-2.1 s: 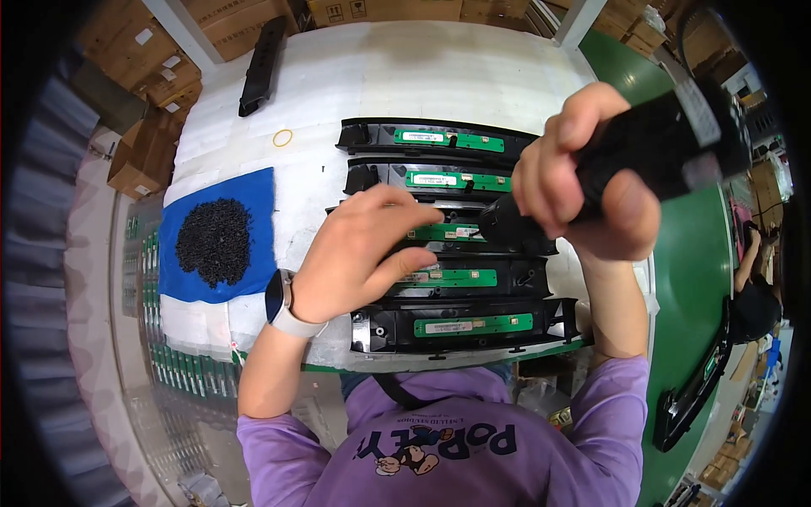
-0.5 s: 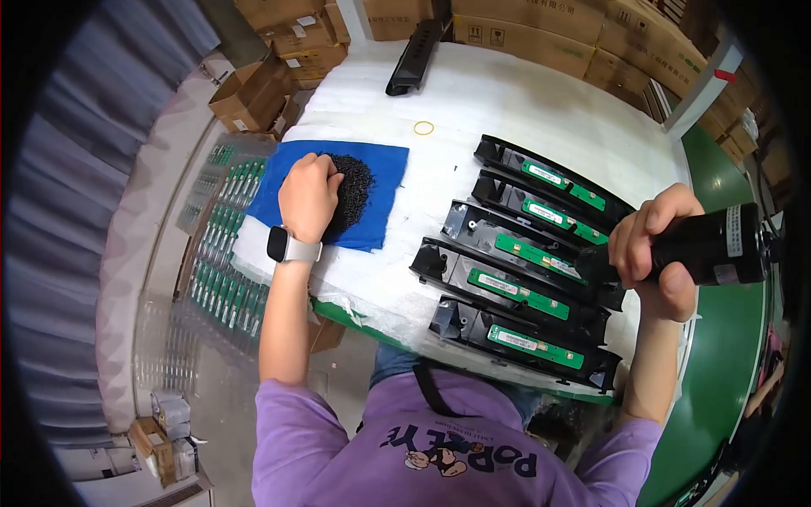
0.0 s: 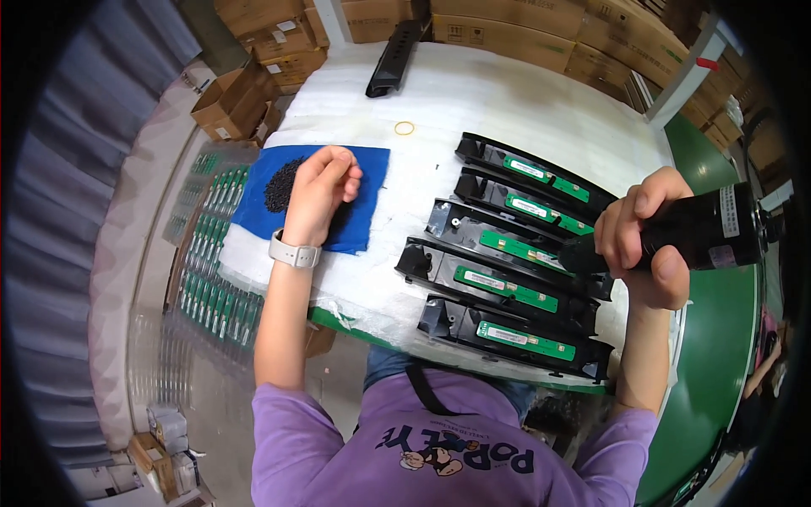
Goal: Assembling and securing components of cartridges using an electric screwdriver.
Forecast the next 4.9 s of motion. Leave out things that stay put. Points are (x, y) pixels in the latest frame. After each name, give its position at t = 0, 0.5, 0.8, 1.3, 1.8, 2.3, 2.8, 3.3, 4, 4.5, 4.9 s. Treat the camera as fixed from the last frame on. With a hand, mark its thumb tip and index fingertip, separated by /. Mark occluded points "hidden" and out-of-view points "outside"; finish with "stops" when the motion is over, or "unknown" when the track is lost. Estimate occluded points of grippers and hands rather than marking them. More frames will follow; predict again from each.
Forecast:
black electric screwdriver: (672, 234) (705, 238) (697, 243) (684, 244) (631, 167) (621, 167) (603, 163) (640, 185) (616, 167) (570, 143) (557, 146)
left hand: (348, 156)/(352, 163) (529, 229)/(539, 229) (522, 237)/(531, 231) (522, 244)/(531, 241) (477, 199)/(476, 208) (482, 208)/(487, 207) (465, 181)/(470, 206) (487, 231)/(495, 228) (472, 203)/(480, 203) (410, 162)/(419, 151) (424, 177)/(436, 159)
right hand: (668, 262)/(645, 198) (768, 267)/(742, 193) (759, 267)/(734, 195) (746, 285)/(723, 208) (598, 164)/(582, 143) (580, 166)/(570, 147) (535, 182)/(547, 166) (723, 192)/(676, 129) (675, 130)/(631, 108) (523, 150)/(515, 131) (482, 176)/(498, 158)

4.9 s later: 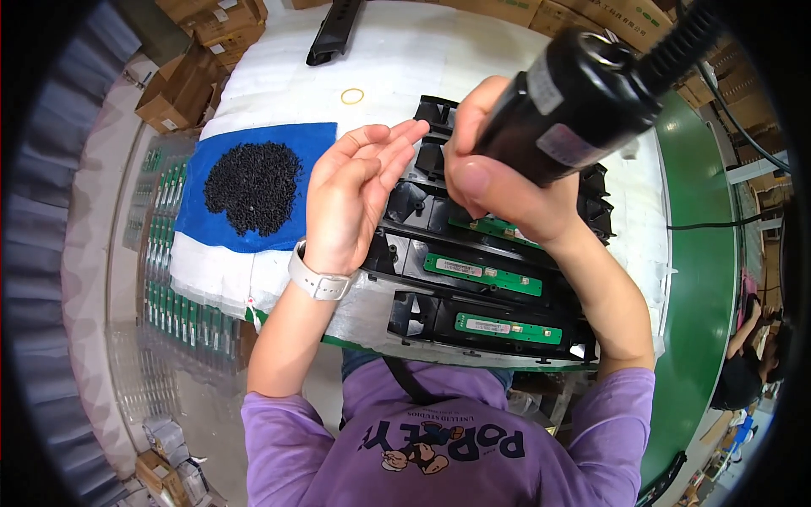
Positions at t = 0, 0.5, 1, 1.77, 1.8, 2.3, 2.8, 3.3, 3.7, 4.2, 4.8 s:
black electric screwdriver: (555, 120) (631, 144) (643, 171) (680, 208) (680, 208) (664, 217) (696, 214) (688, 219) (687, 219) (708, 291) (692, 299)
small black screw: hidden hidden hidden (481, 220) (481, 222) (486, 239) hidden hidden hidden hidden hidden
left hand: (378, 155)/(390, 133) (392, 137)/(431, 140) (454, 187)/(468, 201) (468, 224)/(477, 221) (468, 227)/(475, 221) (477, 246)/(475, 239) (367, 171)/(349, 139) (239, 167)/(229, 170) (265, 135)/(275, 143) (503, 238)/(513, 233) (500, 240)/(508, 237)
right hand: (454, 163)/(473, 134) (633, 167)/(573, 99) (715, 173)/(666, 97) (750, 225)/(718, 148) (750, 223)/(717, 147) (741, 229)/(705, 155) (716, 205)/(683, 175) (668, 215)/(656, 194) (645, 223)/(640, 208) (765, 335)/(768, 268) (745, 355)/(755, 281)

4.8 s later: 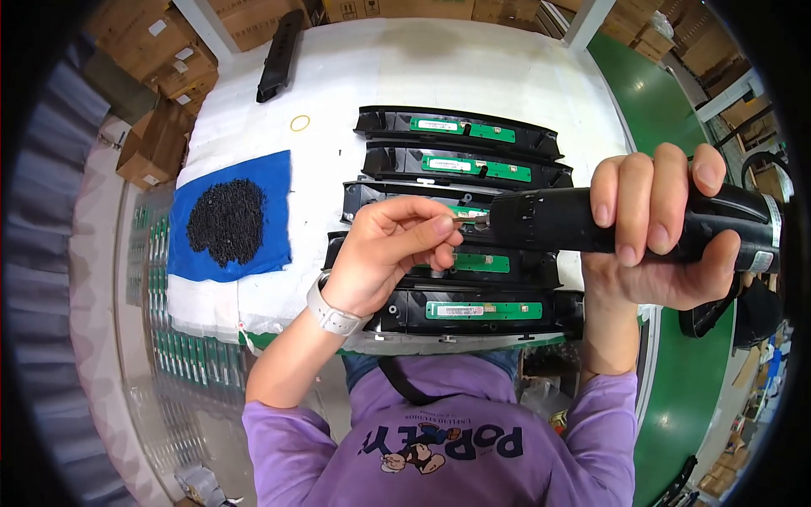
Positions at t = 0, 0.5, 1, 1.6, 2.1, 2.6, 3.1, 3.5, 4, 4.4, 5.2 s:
black electric screwdriver: (640, 223) (623, 236) (591, 193) (578, 192) (576, 206) (623, 216) (590, 231) (595, 240) (580, 260) (512, 270) (505, 258)
small black screw: (456, 221) (445, 243) hidden hidden hidden hidden hidden hidden hidden hidden hidden
small black screw: hidden hidden hidden hidden hidden hidden (424, 242) (420, 239) (372, 261) hidden hidden
left hand: (441, 222)/(452, 218) (451, 251)/(455, 245) (406, 259)/(433, 252) (412, 260)/(432, 254) (415, 257)/(430, 254) (414, 232)/(427, 216) (407, 238)/(411, 220) (406, 235)/(410, 222) (424, 260)/(426, 235) (393, 222)/(396, 219) (403, 225)/(407, 220)
right hand: (733, 269)/(712, 176) (721, 284)/(699, 190) (568, 219)/(530, 161) (560, 221)/(521, 165) (483, 279)/(495, 222) (736, 229)/(686, 141) (711, 267)/(660, 157) (716, 273)/(674, 166) (716, 308)/(679, 192) (498, 304)/(475, 199) (417, 293)/(426, 243)

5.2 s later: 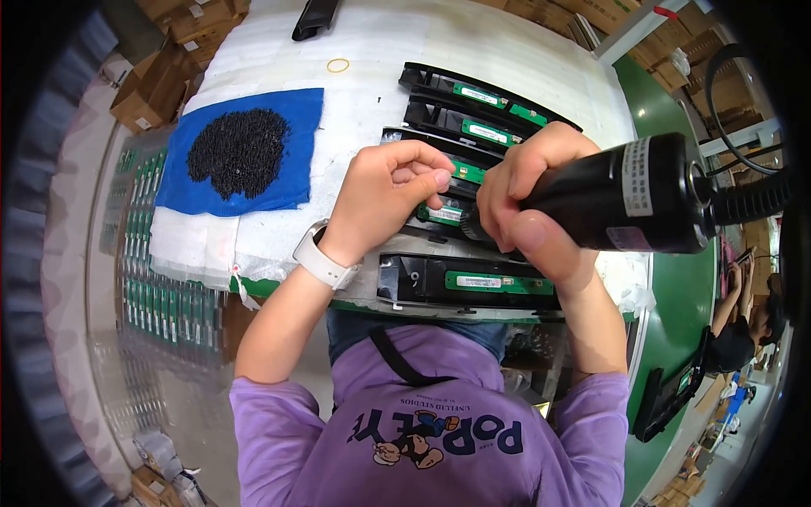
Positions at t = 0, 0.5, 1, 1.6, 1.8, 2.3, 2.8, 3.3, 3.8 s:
black electric screwdriver: (593, 200) (644, 199) (629, 171) (555, 132) (542, 135) (510, 131) (603, 128) (658, 224) (658, 215)
small black screw: hidden (471, 197) (458, 184) hidden hidden hidden hidden hidden hidden
left hand: (444, 177)/(448, 173) (459, 202)/(469, 188) (447, 197)/(453, 175) (249, 146)/(235, 137) (245, 143)/(237, 144) (244, 144)/(236, 144) (276, 126)/(277, 130) (449, 214)/(455, 209) (451, 228)/(450, 219)
right hand: (502, 225)/(513, 178) (748, 231)/(717, 152) (723, 157)/(697, 104) (499, 140)/(485, 104) (470, 148)/(468, 113) (389, 181)/(419, 147) (648, 176)/(542, 59) (750, 261)/(730, 176) (722, 212)/(692, 147)

